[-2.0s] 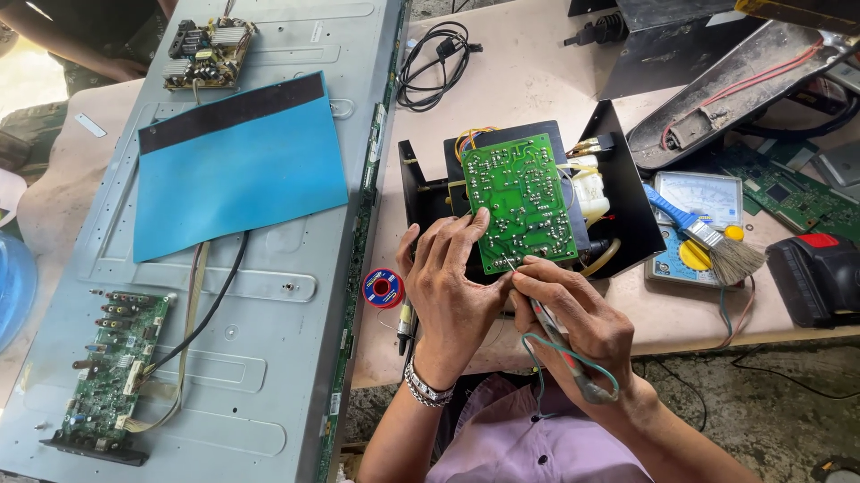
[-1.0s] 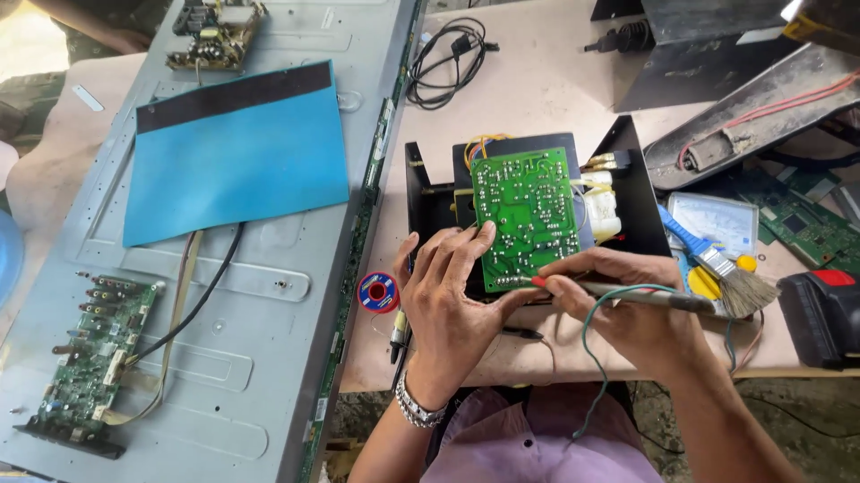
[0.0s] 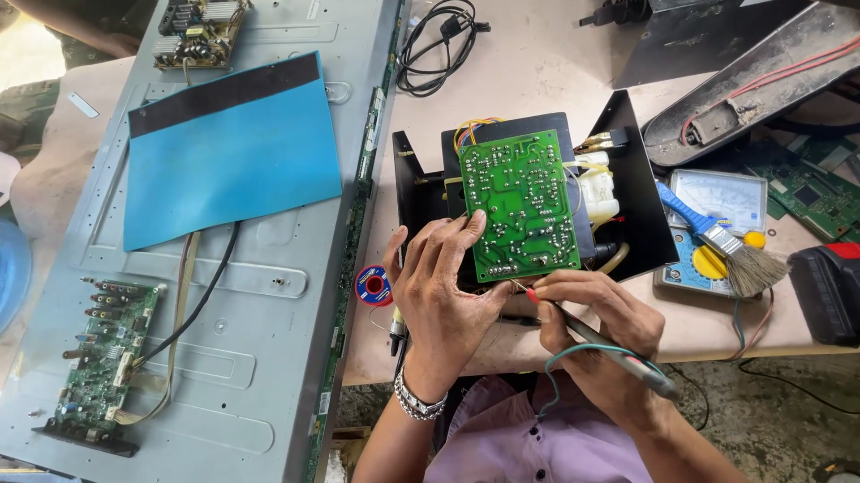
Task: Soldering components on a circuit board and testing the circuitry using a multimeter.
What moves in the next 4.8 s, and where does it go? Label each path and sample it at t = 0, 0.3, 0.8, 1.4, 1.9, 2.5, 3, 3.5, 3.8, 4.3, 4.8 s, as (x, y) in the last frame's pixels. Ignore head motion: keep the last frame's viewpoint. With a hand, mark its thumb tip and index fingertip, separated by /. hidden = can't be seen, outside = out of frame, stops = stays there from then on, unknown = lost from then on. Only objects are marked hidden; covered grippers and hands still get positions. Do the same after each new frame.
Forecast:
red-tipped test probe with green lead: (598, 339) (588, 345) (596, 345) (617, 331) (619, 319) (612, 308) (628, 281) (624, 279) (627, 281) (630, 286) (622, 296)
left hand: (511, 263)/(483, 222) (527, 282)/(481, 219) (530, 278)/(484, 222) stops
right hand: (545, 301)/(543, 297) (534, 305)/(537, 298) (534, 307)/(536, 298) (554, 294)/(555, 289) (559, 285)/(560, 280) (545, 282)/(543, 273) (562, 266)/(556, 264) stops

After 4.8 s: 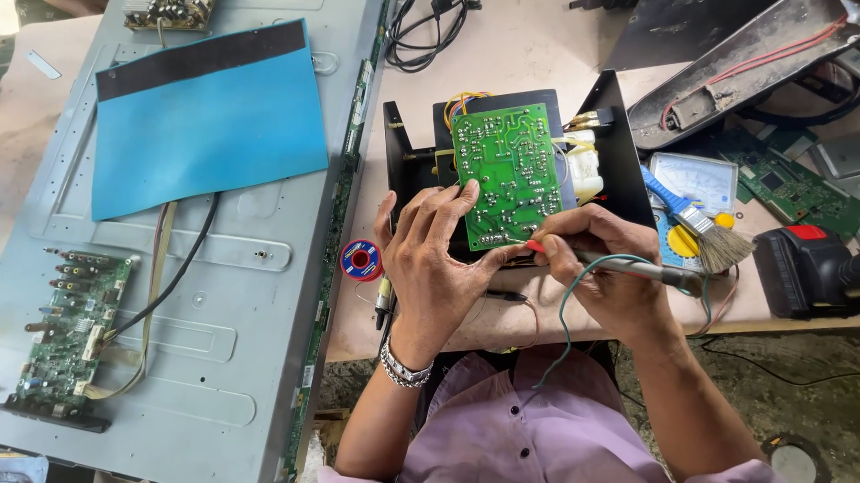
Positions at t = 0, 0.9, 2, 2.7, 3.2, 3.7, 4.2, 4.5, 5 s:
red-tipped test probe with green lead: (607, 263) (688, 278) (600, 308) (596, 309) (603, 309) (597, 304) (607, 303) (603, 297) (644, 268)
left hand: (525, 241)/(474, 190) (537, 249)/(476, 187) (539, 252)/(473, 197) (540, 250)/(473, 196) stops
right hand: (550, 236)/(544, 238) (630, 246)/(630, 235) (550, 263)/(558, 257) (551, 263)/(558, 256) (551, 262)/(561, 253) (555, 257)/(561, 248) (559, 255)/(564, 248) (549, 252)/(558, 242) (559, 249)/(561, 238)

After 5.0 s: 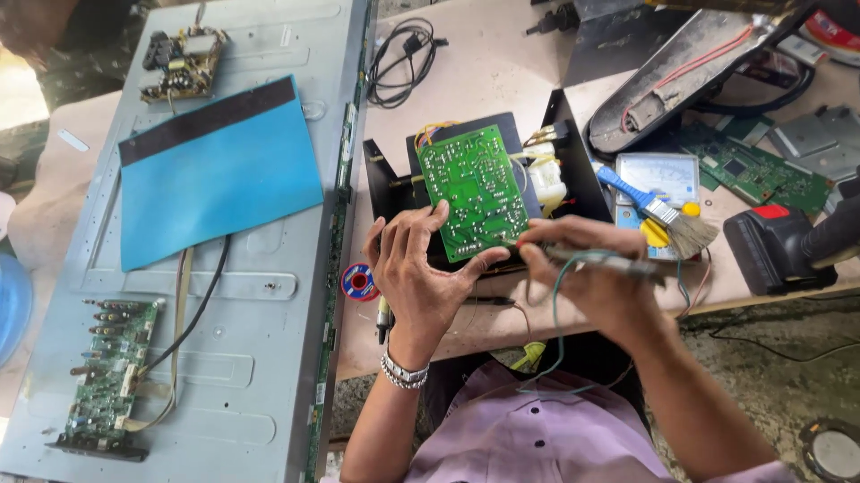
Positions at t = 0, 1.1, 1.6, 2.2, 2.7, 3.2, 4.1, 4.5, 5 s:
red-tipped test probe with green lead: (594, 260) (574, 201) (618, 244) (606, 259) (605, 261) (606, 258) (610, 255) (615, 244) (625, 243)
left hand: (508, 252)/(445, 205) (504, 250)/(443, 211) (508, 252)/(445, 211) (508, 251)/(446, 211) (508, 250)/(446, 211) (509, 248)/(446, 210) (510, 249)/(447, 208) (506, 252)/(446, 201) (521, 262)/(450, 172)
right hand: (520, 251)/(519, 242) (507, 225)/(512, 230) (551, 235)/(552, 225) (547, 241)/(542, 234) (547, 239)/(542, 233) (549, 239)/(544, 232) (550, 235)/(546, 230) (552, 222)/(550, 215) (557, 237)/(550, 243)

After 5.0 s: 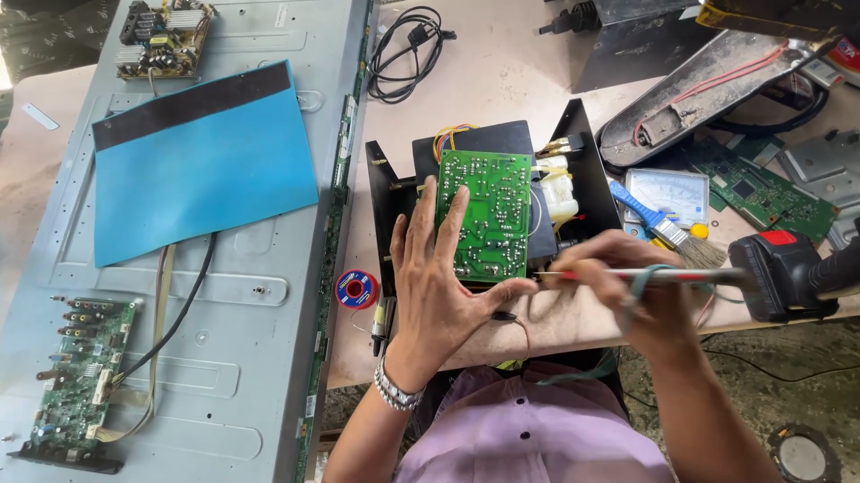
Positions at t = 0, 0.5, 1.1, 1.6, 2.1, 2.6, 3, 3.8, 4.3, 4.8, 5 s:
red-tipped test probe with green lead: (645, 276) (549, 352) (618, 411) (634, 309) (591, 310) (607, 283) (608, 283) (613, 287) (613, 284) (621, 289) (654, 292)
black-tipped test probe with orange lead: (496, 315) (496, 315) (539, 333) (431, 256) (432, 234) (441, 218) (438, 222) (441, 220) stops
left hand: (533, 289)/(461, 189) (454, 341)/(443, 325) (524, 331)/(543, 301) (478, 259)/(482, 255) (478, 239)/(479, 237) (478, 229)/(480, 231) (478, 229)/(478, 231) (479, 226)/(481, 228) (480, 225)/(480, 230) (490, 229)/(489, 232) (482, 227)/(487, 231)
right hand: (573, 264)/(564, 270) (527, 335)/(505, 314) (566, 393)/(574, 382) (608, 264)/(584, 231) (546, 264)/(546, 234) (553, 247)/(546, 236) (547, 253)/(540, 247) (547, 260)/(542, 261) (545, 259)/(543, 259) (551, 262)/(549, 262) (585, 269)/(577, 256)

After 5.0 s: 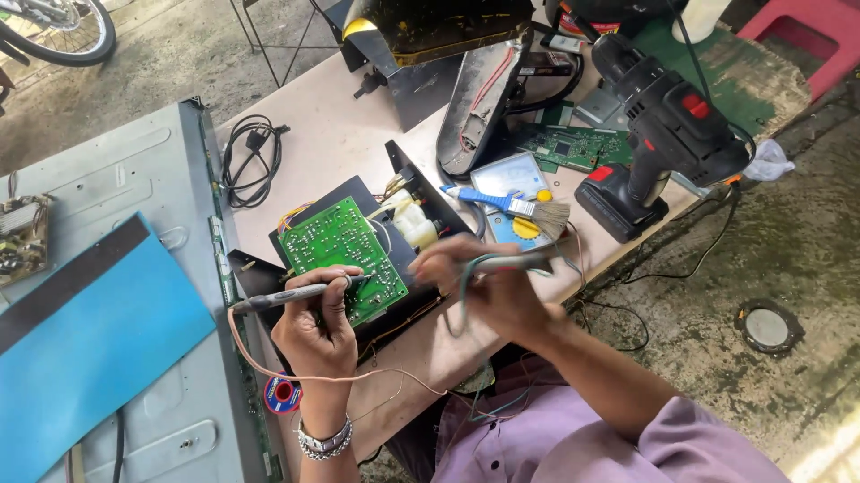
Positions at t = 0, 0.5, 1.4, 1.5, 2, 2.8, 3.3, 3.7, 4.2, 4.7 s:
red-tipped test probe with green lead: (488, 264) (542, 215) (455, 252) (446, 251) (449, 252) (439, 265) (445, 266) stops
black-tipped test probe with orange lead: (298, 293) (299, 293) (293, 299) (291, 299) (292, 298) (295, 303) (294, 301) (289, 286) (313, 274) (311, 274)
blue-handled paintbrush: (515, 205) (514, 195) (550, 174) stops
left hand: (332, 279)/(340, 280) (331, 279)/(341, 279) (330, 282)/(334, 284) (329, 282)/(333, 284) (329, 283)/(334, 286) (334, 284)/(339, 284) (335, 281)/(338, 287) (329, 272)/(333, 275) (346, 264)/(348, 264) (351, 264)/(352, 264)
right hand: (426, 273)/(418, 265) (521, 203)/(527, 199) (405, 251)/(386, 238) (396, 250)/(381, 244) (404, 252)/(392, 253) (393, 265)/(379, 260) (397, 260)/(379, 259) (406, 255)/(391, 262) (411, 258)/(396, 258) (402, 257)/(388, 257)

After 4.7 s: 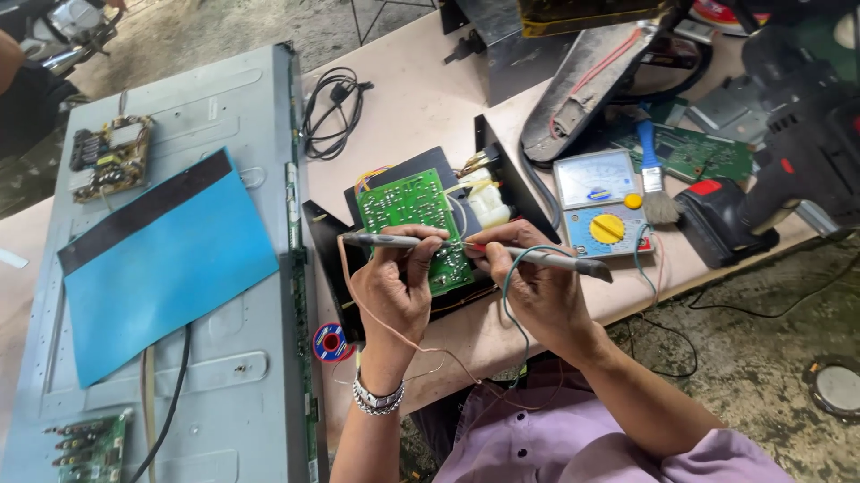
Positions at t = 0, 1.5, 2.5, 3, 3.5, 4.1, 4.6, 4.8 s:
green circuit board: (414, 233) (414, 239) (421, 236) (422, 240) (422, 239) (419, 241) (424, 249) (424, 251)
red-tipped test probe with green lead: (533, 258) (577, 315) (467, 297) (502, 263) (477, 194) (482, 210) (502, 233) (493, 238)
black-tipped test probe with orange lead: (392, 240) (461, 370) (429, 321) (427, 328) (428, 328) (422, 329) (433, 331) (431, 331)
left hand: (434, 237)/(434, 237) (457, 315)/(429, 290) (441, 288)/(357, 240) (438, 295)/(358, 244) (436, 289)/(359, 242) (427, 287)/(355, 240) (465, 317)/(355, 241) (461, 321)/(357, 244)
right hand: (484, 240)/(470, 237) (535, 288)/(517, 287) (421, 277)/(411, 261) (457, 231)/(452, 218) (422, 200)/(415, 195) (429, 213)/(419, 211) (445, 233)/(443, 216) (434, 233)/(429, 227)

